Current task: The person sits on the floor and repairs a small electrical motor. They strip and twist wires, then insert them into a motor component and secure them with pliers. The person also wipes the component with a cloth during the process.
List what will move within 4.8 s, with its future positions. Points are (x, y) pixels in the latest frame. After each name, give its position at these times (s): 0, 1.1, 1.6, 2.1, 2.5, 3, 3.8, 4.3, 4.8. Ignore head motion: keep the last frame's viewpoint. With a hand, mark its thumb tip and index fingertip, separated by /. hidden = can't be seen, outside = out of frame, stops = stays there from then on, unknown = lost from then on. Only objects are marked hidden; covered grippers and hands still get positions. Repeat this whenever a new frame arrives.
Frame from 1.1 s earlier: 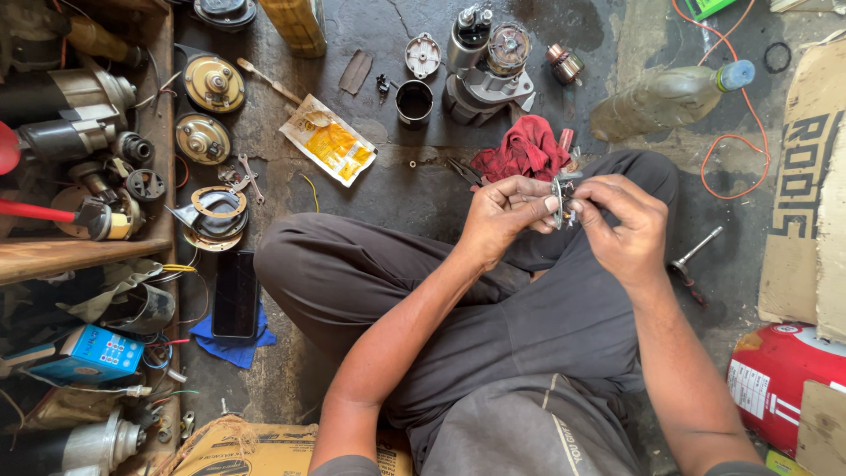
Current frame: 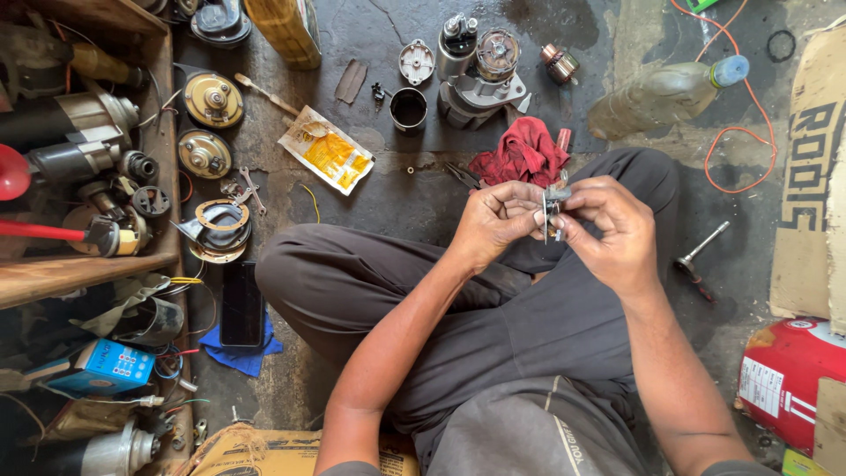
round metal motor brush holder: (551, 213) (386, 144) (408, 146) (428, 152) (451, 161) (482, 175) (526, 189) (530, 189) (529, 195)
red cloth: (522, 153) (522, 153) (529, 133) (568, 79) (552, 91) stops
left hand: (540, 214)/(545, 199) (387, 137)/(395, 122) (410, 137)/(421, 126) (431, 145)/(440, 133) (456, 153)/(465, 144) (483, 168)/(497, 157) (527, 189)/(530, 175) (524, 192)/(528, 184) (520, 199)/(525, 190)
right hand: (559, 218)/(567, 203) (555, 152)/(563, 137) (575, 113)/(572, 94) (570, 110)/(589, 55) (516, 171)/(515, 170) (507, 179)/(514, 173) (542, 170)/(543, 161) (543, 174)/(550, 166) (534, 192)/(541, 176)

